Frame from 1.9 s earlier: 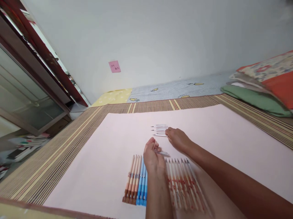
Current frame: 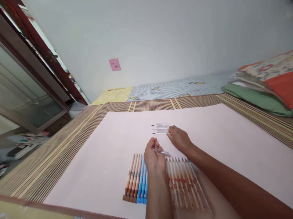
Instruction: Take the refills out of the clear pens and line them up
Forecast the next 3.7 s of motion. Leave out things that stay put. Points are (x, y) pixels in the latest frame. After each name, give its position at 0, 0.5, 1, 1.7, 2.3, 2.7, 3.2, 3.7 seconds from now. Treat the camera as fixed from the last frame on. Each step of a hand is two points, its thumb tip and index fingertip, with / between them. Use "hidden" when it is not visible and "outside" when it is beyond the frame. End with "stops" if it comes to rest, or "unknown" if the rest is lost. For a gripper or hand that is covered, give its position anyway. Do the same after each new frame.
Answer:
clear pen barrel: (163, 153) (163, 153) (162, 151) (165, 136) (163, 134) stops
left hand: (155, 141)/(153, 138) (156, 141)/(153, 138) (155, 142)/(152, 138) (149, 141)/(148, 138) stops
right hand: (169, 133)/(170, 133) (168, 133)/(168, 132) (161, 150)/(163, 150) (170, 136)/(169, 137) (167, 133)/(166, 134) stops

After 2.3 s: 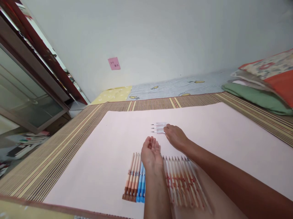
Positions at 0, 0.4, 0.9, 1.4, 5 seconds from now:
right hand: (166, 132)/(165, 133) (167, 133)/(167, 135) (167, 133)/(167, 135) (167, 133)/(167, 135) (209, 187)/(203, 174)

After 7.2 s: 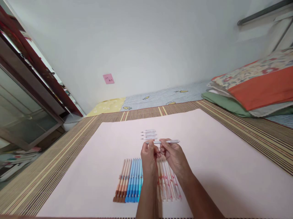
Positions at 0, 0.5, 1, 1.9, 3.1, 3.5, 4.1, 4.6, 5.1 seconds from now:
clear pen barrel: (171, 142) (171, 142) (171, 142) (171, 142) (156, 167) (154, 166) (161, 168) (147, 162) (145, 161)
clear pen front section: (154, 142) (155, 143) (153, 144) (142, 145) (148, 146) (149, 145) (154, 147) (152, 141) (150, 141)
thin pen refill: hidden hidden hidden (150, 141) (155, 145) (166, 139) (161, 143) (156, 137) (153, 139)
left hand: (152, 140)/(155, 141) (153, 140)/(154, 140) (154, 141)/(154, 140) (142, 143)/(143, 144) (150, 142)/(150, 147) (148, 144)/(149, 143) (158, 146)/(157, 144) (138, 145)/(137, 144) (136, 146)/(134, 144)
right hand: (162, 140)/(161, 144) (162, 141)/(162, 143) (163, 141)/(161, 142) (174, 136)/(167, 136) (160, 145)/(157, 146) (171, 142)/(169, 143) (163, 146)/(160, 147) (159, 140)/(157, 140) (157, 141)/(156, 141)

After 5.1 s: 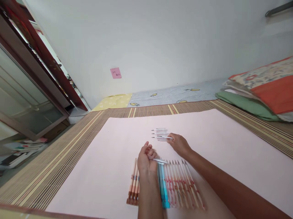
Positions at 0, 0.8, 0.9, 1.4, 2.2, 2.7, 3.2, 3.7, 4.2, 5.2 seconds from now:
clear pen barrel: (159, 161) (159, 161) (158, 161) (159, 160) (159, 161) (158, 160) (159, 161) (158, 161) (157, 160) (165, 143)
thin pen refill: (165, 137) (164, 138) (161, 139) (163, 144) (161, 142) stops
right hand: (169, 140)/(167, 140) (167, 139)/(166, 140) (166, 141)/(165, 143) (171, 144)/(170, 145) (169, 141)/(169, 144) (168, 141)/(169, 144) (173, 142)/(173, 144) (170, 141)/(171, 143) (161, 159)/(161, 158) (170, 142)/(170, 144)

